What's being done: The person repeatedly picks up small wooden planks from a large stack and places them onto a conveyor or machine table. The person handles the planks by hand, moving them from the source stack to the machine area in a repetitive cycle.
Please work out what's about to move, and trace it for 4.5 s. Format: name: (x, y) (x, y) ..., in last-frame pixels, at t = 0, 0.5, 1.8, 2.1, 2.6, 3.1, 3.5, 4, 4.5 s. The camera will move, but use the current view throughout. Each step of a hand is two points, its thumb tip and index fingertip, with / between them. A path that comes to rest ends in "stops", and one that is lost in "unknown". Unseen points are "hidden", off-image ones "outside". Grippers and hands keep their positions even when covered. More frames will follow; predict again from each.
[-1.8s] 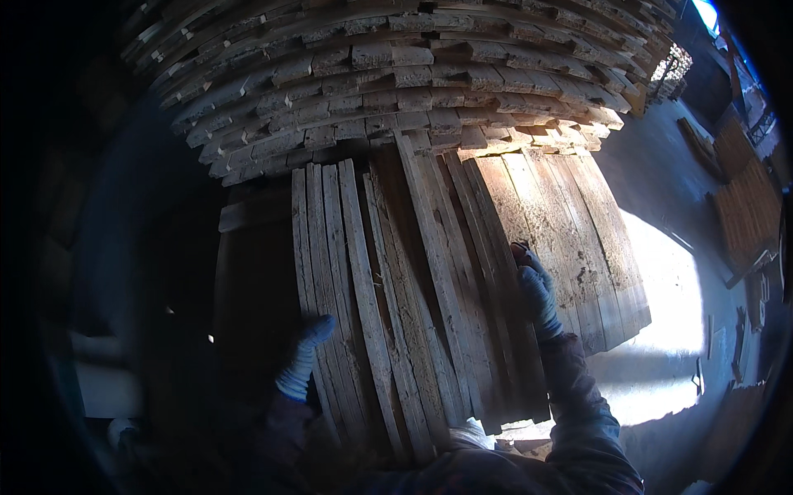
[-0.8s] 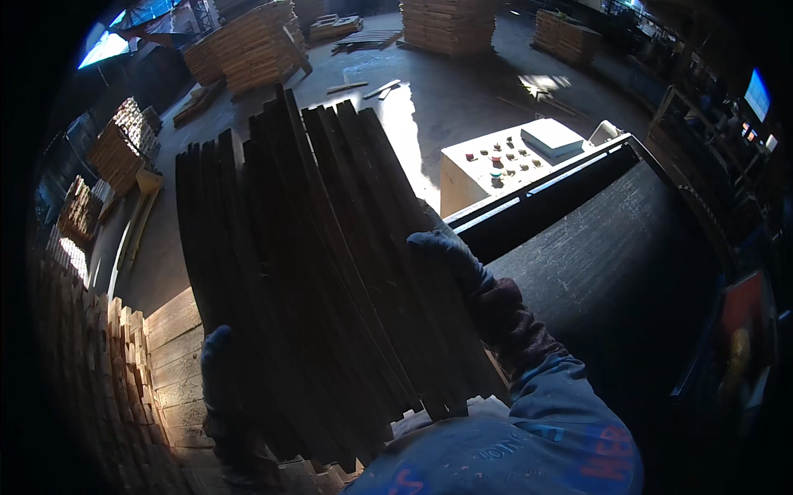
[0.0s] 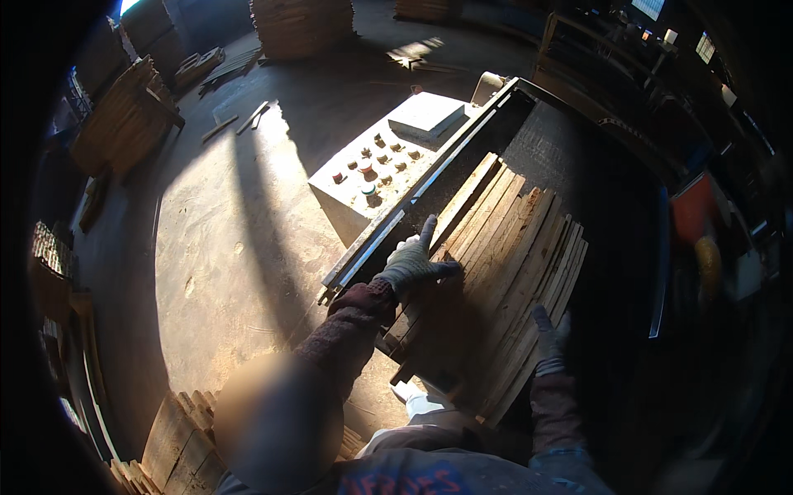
bundle of wooden planks: (486, 282) (436, 286) stops
left hand: (455, 269)/(427, 217) (270, 439)/(228, 410) unknown
right hand: (535, 306)/(560, 298) (481, 219)/(496, 195) outside outside (160, 441)/(160, 432) (154, 471)/(165, 470) (170, 480)/(179, 481) outside outside

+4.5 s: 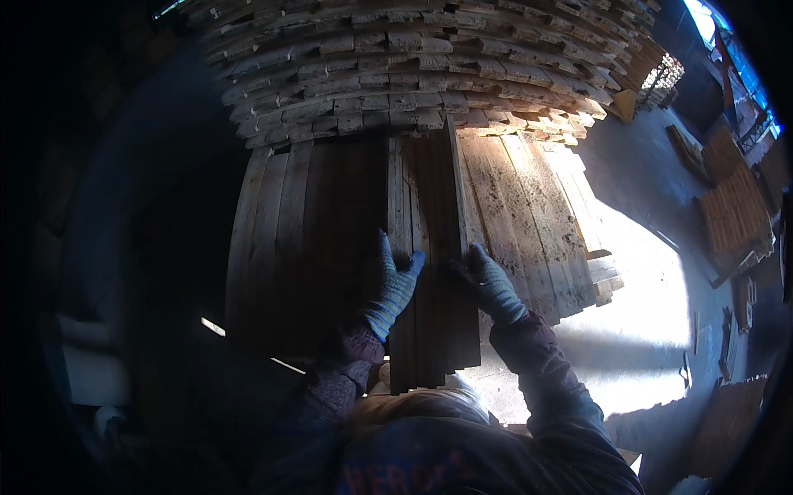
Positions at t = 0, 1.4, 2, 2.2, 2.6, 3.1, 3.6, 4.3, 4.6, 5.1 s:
bundle of wooden planks: (431, 260) (430, 254) (430, 254) (430, 254) (431, 261) (425, 259) (408, 302) outside outside outside
left hand: (423, 256)/(378, 230) (248, 251)/(251, 252) (274, 261)/(271, 262) (259, 275)/(265, 274) (383, 273)/(330, 235) (328, 263)/(344, 254) (291, 273)/(307, 258) outside outside outside
right hand: (447, 264)/(464, 251) (588, 227)/(574, 225) (554, 232)/(543, 217) (533, 246)/(542, 221) (492, 271)/(510, 221) (510, 248)/(509, 230) (476, 273)/(474, 253) outside outside outside

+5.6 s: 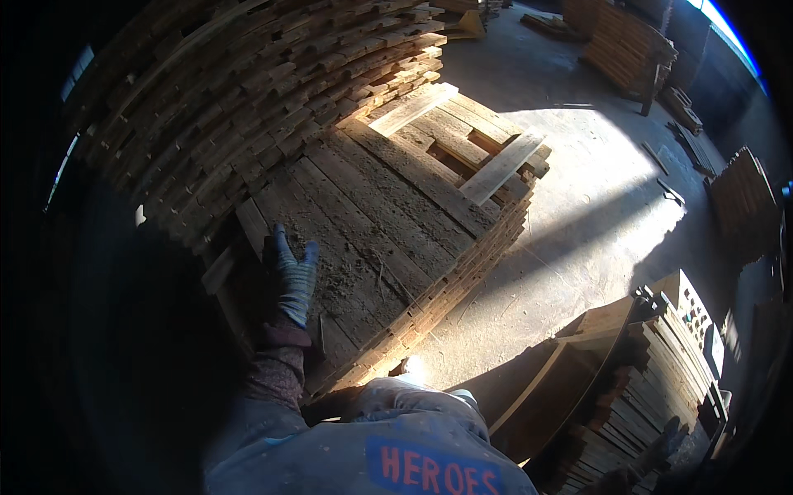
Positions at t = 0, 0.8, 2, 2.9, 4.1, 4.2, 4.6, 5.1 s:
bundle of wooden planks: (613, 464) (613, 464) (613, 464) (613, 464) (613, 464) (613, 464) (613, 464) outside
small bundle of wooden planks: (415, 179) (422, 165) (403, 201) (638, 392) (604, 471) (601, 473) (616, 444) (615, 441)
few wooden planks: (270, 266) (296, 260) (264, 293) (412, 187) (620, 457) (619, 459) (628, 437) (627, 435)
left hand: (319, 251)/(288, 232) (293, 255)/(290, 264) (286, 318)/(236, 292) (423, 290)/(411, 215) (605, 485)/(612, 476) (607, 485)/(615, 477) (608, 475)/(618, 466) (610, 473)/(615, 468)
right hand: (671, 421)/(678, 419) (436, 163)/(431, 172) (411, 189)/(402, 179) (633, 415)/(677, 400) (588, 475)/(581, 490) (588, 478)/outside outside outside

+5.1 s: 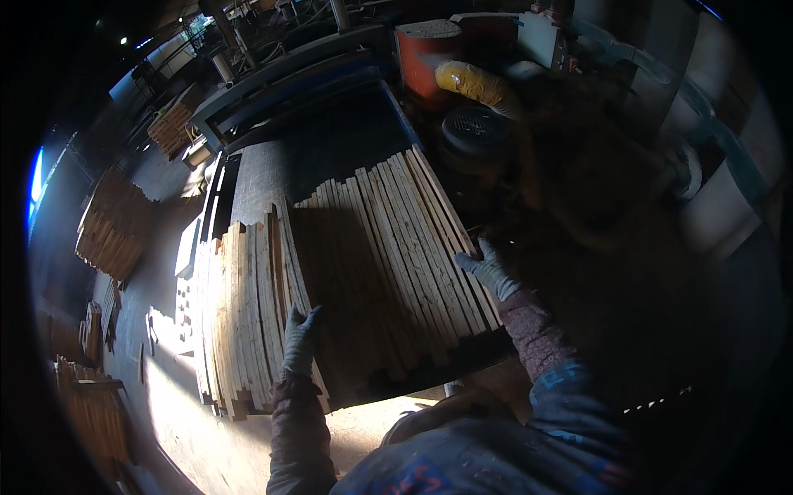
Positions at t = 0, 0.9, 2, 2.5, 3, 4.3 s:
bundle of wooden planks: (403, 254) (192, 303) (192, 303) hidden hidden hidden
single wooden plank: (452, 235) (406, 222) (206, 330) outside outside outside
left hand: (318, 309)/(313, 299) (188, 322)/(187, 327) outside outside outside unknown
right hand: (453, 260)/(478, 239) (431, 284)/(446, 270) (228, 343)/(227, 331) outside outside outside

